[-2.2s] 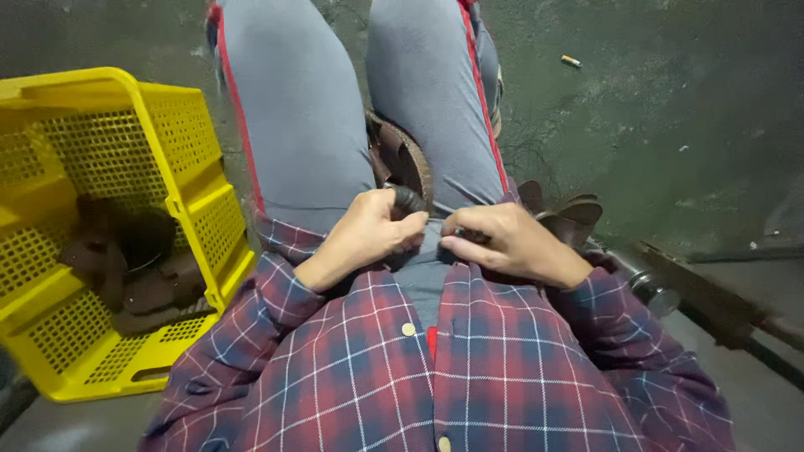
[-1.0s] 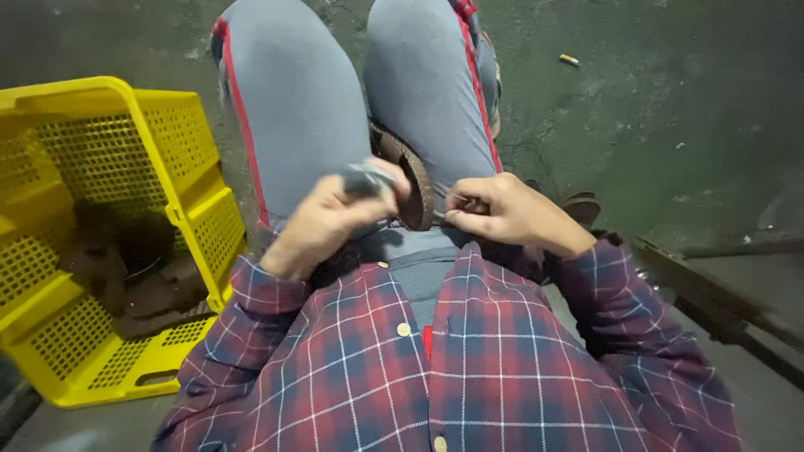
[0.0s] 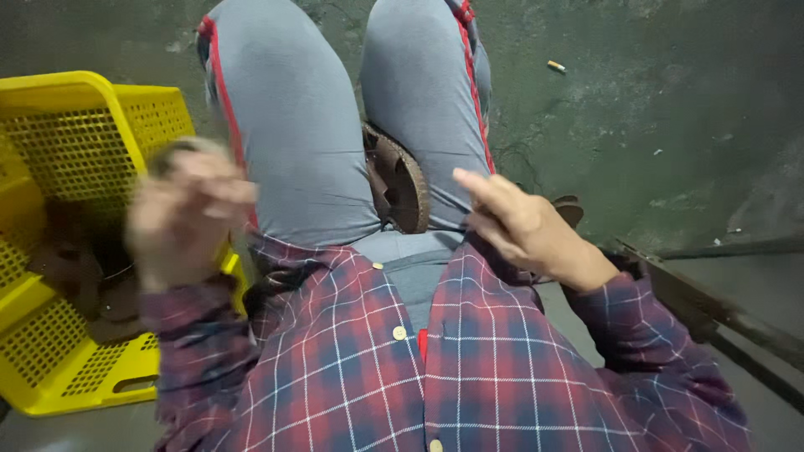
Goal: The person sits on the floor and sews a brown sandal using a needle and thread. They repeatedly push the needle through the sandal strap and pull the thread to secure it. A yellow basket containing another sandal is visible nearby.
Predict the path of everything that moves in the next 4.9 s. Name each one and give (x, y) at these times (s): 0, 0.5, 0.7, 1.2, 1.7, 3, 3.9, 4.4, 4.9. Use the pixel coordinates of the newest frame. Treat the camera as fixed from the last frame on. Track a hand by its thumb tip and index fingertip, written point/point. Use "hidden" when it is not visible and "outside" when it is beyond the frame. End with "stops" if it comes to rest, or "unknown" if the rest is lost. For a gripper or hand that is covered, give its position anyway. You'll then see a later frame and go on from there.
brown sandal: (397, 180) (404, 185) (410, 196) (411, 209) (409, 210) (399, 169) (402, 174) (402, 174) (409, 178)
wooden-handled sewing awl: (484, 211) (465, 217) (464, 217) (460, 216) (447, 205) (464, 208) (485, 225) (451, 226) (734, 151)
black sewing thread: (320, 157) (292, 103) (291, 98) (288, 101) (289, 102) (287, 95) (292, 92) stops
left hand: (196, 178)/(200, 198) (384, 190)/(376, 174) (411, 192)/(394, 180) (415, 188)/(395, 182) (415, 192)/(390, 182) (400, 218)/(400, 210) (414, 230)/(392, 234) (413, 214)/(409, 228) (403, 211)/(406, 190)
right hand: (472, 220)/(458, 174) (466, 220)/(437, 200) (467, 221)/(440, 205) (483, 229)/(439, 203) (450, 220)/(431, 209) (466, 219)/(438, 205) (462, 229)/(454, 220) (459, 236)/(452, 224) outside/(799, 82)

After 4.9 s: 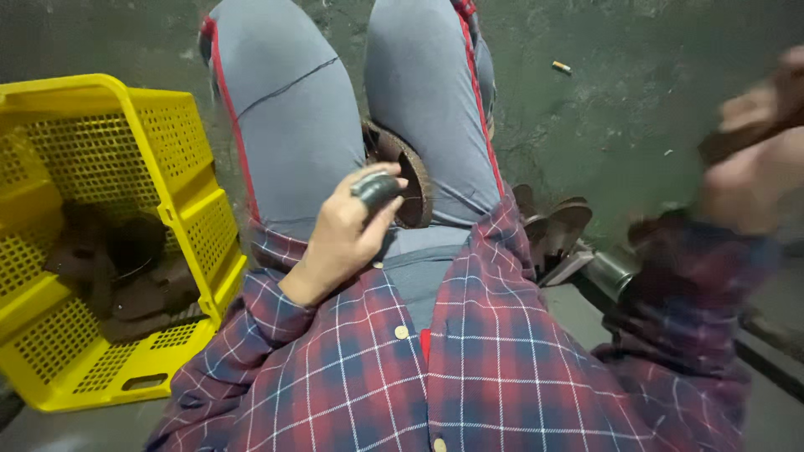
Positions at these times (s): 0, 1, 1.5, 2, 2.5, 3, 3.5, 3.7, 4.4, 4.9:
brown sandal: (404, 169) (398, 172) (398, 172) (398, 172) (409, 196) (407, 198) (397, 160) (399, 162) (400, 178) (399, 163)
wooden-handled sewing awl: (741, 138) (457, 185) (497, 193) (464, 202) (472, 195) (453, 195) (463, 192) (465, 194) (497, 206) (484, 192)
black sewing thread: (289, 85) (378, 153) (291, 81) (289, 90) (290, 92) (289, 92) (284, 90) (287, 91) (293, 89) (290, 76)
left hand: (398, 202)/(401, 181) (350, 45)/(366, 41) (285, 188)/(292, 188) (368, 183)/(367, 173) (412, 179)/(394, 169) (409, 176)/(392, 168) (418, 232)/(424, 231) (402, 197)/(404, 188) (396, 191)/(390, 167) (416, 216)/(421, 211)
right hand: outside (425, 198)/(432, 205) (474, 193)/(465, 142) (464, 205)/(436, 188) (486, 210)/(439, 195) (447, 205)/(429, 194) (456, 199)/(436, 192) (462, 202)/(435, 192) (484, 226)/(465, 189) (454, 203)/(454, 185)

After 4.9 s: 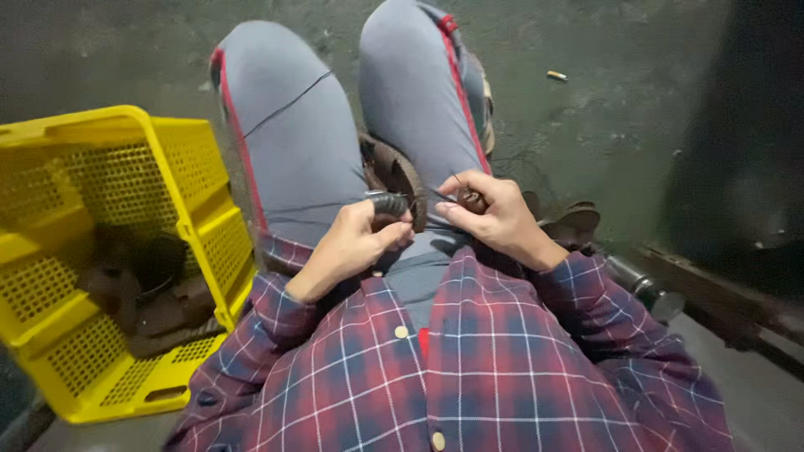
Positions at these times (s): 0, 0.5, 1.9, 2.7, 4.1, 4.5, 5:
brown sandal: (393, 176) (393, 176) (393, 176) (393, 176) (409, 183) (403, 187) (399, 185)
wooden-handled sewing awl: (470, 200) (451, 231) (459, 222) (451, 244) (495, 218) (501, 192) (483, 217)
black sewing thread: (289, 104) (291, 114) (286, 116) hidden (313, 126) (307, 133) (306, 133)
left hand: (407, 225)/(412, 220) (425, 203)/(421, 226) (405, 234)/(405, 226) (415, 207)/(411, 232) (390, 205)/(397, 194) (400, 211)/(404, 197) (375, 269)/(357, 263)
right hand: (443, 212)/(442, 195) (427, 237)/(418, 229) (429, 227)/(425, 220) (436, 260)/(420, 233) (491, 235)/(493, 227) (470, 205)/(466, 187) (453, 236)/(452, 230)

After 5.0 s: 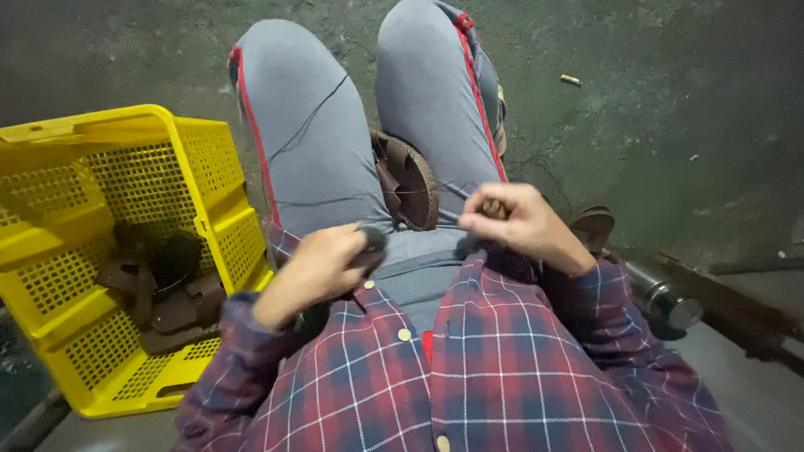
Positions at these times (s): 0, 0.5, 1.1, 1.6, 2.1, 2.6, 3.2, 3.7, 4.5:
brown sandal: (406, 181) (406, 181) (406, 181) (406, 181) (407, 170) (406, 181) (406, 181) (393, 143) (408, 160)
wooden-handled sewing awl: (494, 208) (485, 190) (452, 209) (531, 182) (492, 184) (460, 185) (451, 183) (467, 208) (526, 163)
black sewing thread: (309, 119) (306, 120) (307, 123) (335, 153) (461, 180) (437, 141) (427, 108) (384, 213) (436, 102)
left hand: (379, 262)/(361, 256) (394, 242)/(389, 231) (411, 202)/(413, 215) (400, 201)/(404, 210) (401, 202)/(408, 189) (397, 197)/(395, 187) (363, 60)/(376, 75) (374, 206)/(381, 211) (375, 221)/(379, 223)
right hand: (461, 228)/(461, 222) (451, 198)/(452, 189) (460, 220)/(451, 204) (514, 179)/(502, 170) unknown

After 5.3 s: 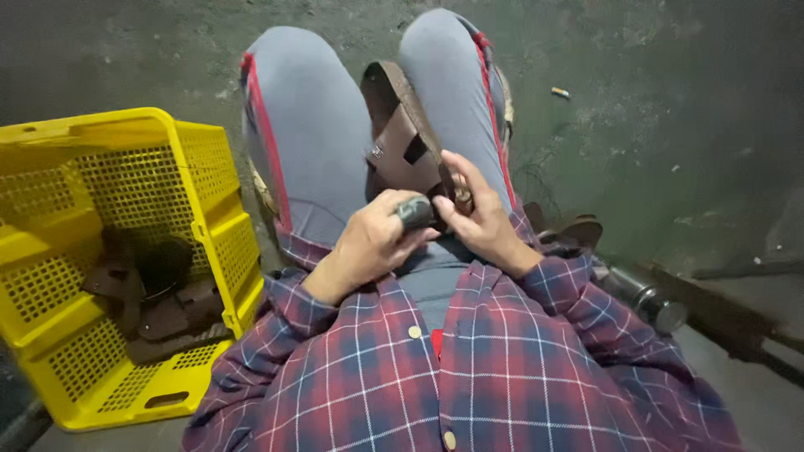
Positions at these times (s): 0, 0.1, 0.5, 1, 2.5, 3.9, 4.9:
wooden-handled sewing awl: (462, 198) (461, 187) (492, 222) (477, 220) (480, 214) (503, 235) (478, 266)
black sewing thread: (320, 207) (322, 204) (330, 193) (330, 187) (330, 187) (340, 196) (349, 211)
left hand: (432, 229)/(424, 212) (436, 232)/(423, 205) (443, 232)/(435, 188) (441, 224)/(437, 174) (449, 225)/(447, 173) (436, 224)/(436, 203) (443, 244)/(436, 255)
right hand: (437, 200)/(442, 152) (437, 193)/(441, 148) (477, 222)/(455, 186) (473, 227)/(449, 205) (480, 222)/(451, 206) (506, 250)/(469, 221) (452, 262)/(444, 262)

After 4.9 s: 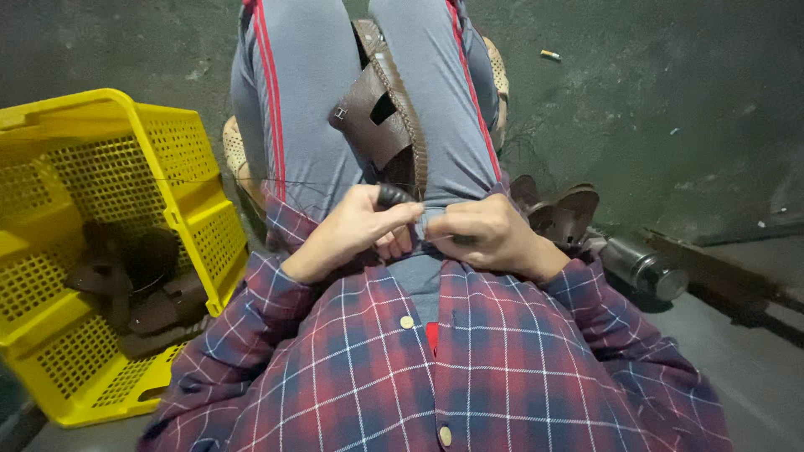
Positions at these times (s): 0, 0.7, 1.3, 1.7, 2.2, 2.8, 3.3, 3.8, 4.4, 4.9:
brown sandal: (381, 118) (381, 118) (380, 117) (386, 115) (391, 113) (391, 113) (391, 113) (387, 104) (390, 98) (390, 120)
wooden-handled sewing awl: (462, 239) (456, 212) (731, 112) (475, 188) (470, 187) (473, 181) (466, 189) (469, 190) (475, 185) (461, 188)
black sewing thread: (320, 186) (319, 187) (444, 180) (423, 193) (425, 175) (410, 166) (308, 167) (293, 161) (298, 161) (292, 167)
left hand: (424, 216)/(417, 229) (408, 207)/(410, 214) (379, 195)/(384, 202) (406, 193)/(391, 190) (326, 82)/(331, 111) (345, 20)/(358, 53) (173, 125)/(170, 148) (410, 200)/(402, 148) (434, 202)/(430, 140) (387, 193)/(377, 207)
right hand: (435, 235)/(426, 235) (446, 223)/(435, 202) (734, 83)/(716, 79) (447, 195)/(439, 151) (442, 196)/(438, 193) (439, 197)/(443, 202) (459, 198)/(435, 169) (466, 198)/(434, 177) (476, 198)/(439, 179) (459, 199)/(438, 187)

